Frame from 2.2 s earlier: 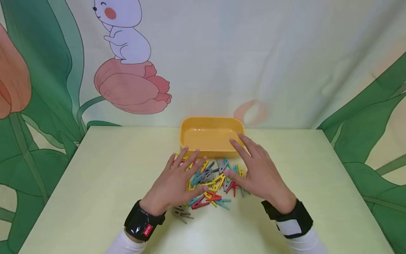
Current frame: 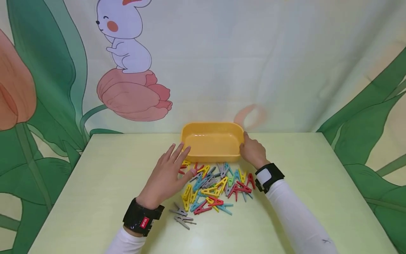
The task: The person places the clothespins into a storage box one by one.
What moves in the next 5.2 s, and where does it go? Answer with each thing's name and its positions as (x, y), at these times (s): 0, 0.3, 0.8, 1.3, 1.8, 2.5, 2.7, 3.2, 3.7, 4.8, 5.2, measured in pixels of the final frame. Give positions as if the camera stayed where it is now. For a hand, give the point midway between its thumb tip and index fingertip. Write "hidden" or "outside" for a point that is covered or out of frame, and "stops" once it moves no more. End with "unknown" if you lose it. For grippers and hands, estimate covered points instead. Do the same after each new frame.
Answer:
red clothespin: (184, 167) (184, 167) (184, 167) (178, 169) (175, 174) (170, 175) (169, 167) (198, 141) hidden (207, 151) (207, 151)
left hand: (188, 155) (185, 158) (175, 163) (178, 168) (176, 175) (172, 170) (172, 163) (196, 139) (210, 135) (180, 166) (179, 171)

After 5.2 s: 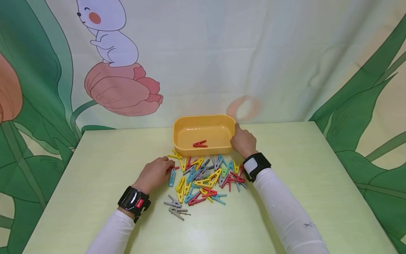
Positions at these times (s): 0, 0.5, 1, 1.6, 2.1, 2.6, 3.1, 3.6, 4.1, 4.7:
red clothespin: (174, 169) (176, 159) (194, 131) (191, 133) stops
yellow clothespin: (176, 155) (176, 155) (176, 155) (176, 155) (176, 155) (176, 155) (176, 158) (173, 145) (193, 129) (196, 140)
left hand: (173, 165) (177, 157) (191, 133) (196, 125) (182, 129) (170, 151) (171, 156) (169, 147) (186, 133) (187, 122)

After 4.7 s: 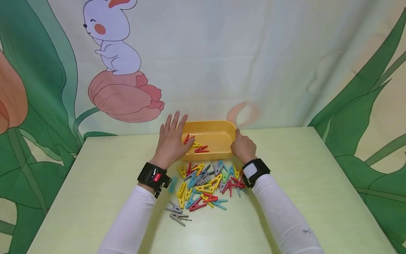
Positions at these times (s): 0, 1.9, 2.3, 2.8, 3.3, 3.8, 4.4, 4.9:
blue clothespin: (173, 184) hidden (197, 149) stops
lavender-gray clothespin: (175, 209) (175, 209) (175, 209) (175, 209) (175, 209) (176, 208) (195, 163) (201, 132)

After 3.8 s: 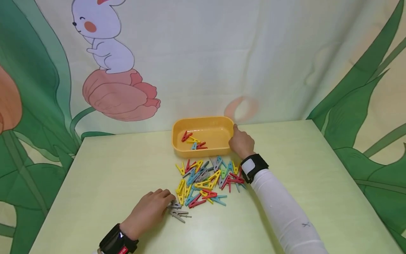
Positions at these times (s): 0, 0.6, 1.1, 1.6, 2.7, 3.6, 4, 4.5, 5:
lavender-gray clothespin: (175, 205) (193, 160) (199, 129) (213, 141) stops
gray clothespin: (180, 215) (180, 215) (180, 215) (180, 215) (180, 215) (186, 168) (194, 142) (194, 129) (201, 132)
left hand: (171, 196) (186, 157) (195, 130) (201, 124) (181, 201) (189, 165) (195, 144) (195, 131) (199, 126)

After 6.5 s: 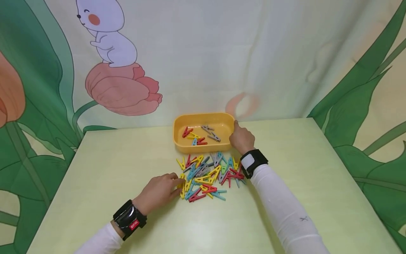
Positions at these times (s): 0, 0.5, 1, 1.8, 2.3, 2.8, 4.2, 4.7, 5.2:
yellow clothespin: (181, 181) (176, 179) (184, 126) (193, 126) (203, 132) stops
yellow clothespin: (183, 193) (183, 193) (183, 193) (183, 193) (183, 193) (183, 193) (189, 134) (198, 135) (198, 135)
left hand: (181, 180) (181, 173) (186, 130) (196, 123) (196, 130) (182, 168) (190, 134) (192, 130) (194, 141)

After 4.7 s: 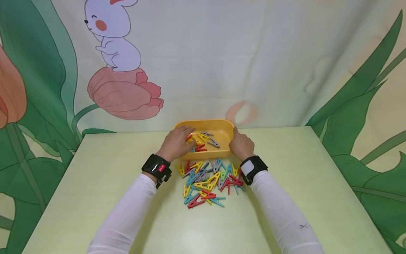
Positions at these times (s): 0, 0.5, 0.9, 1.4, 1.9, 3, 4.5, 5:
red clothespin: (195, 202) (195, 202) (195, 202) (198, 203) hidden (201, 135) (197, 146) (197, 146)
left hand: (192, 135) (195, 145) (192, 187) (194, 204) (196, 204) (199, 136) (173, 133) (173, 134)

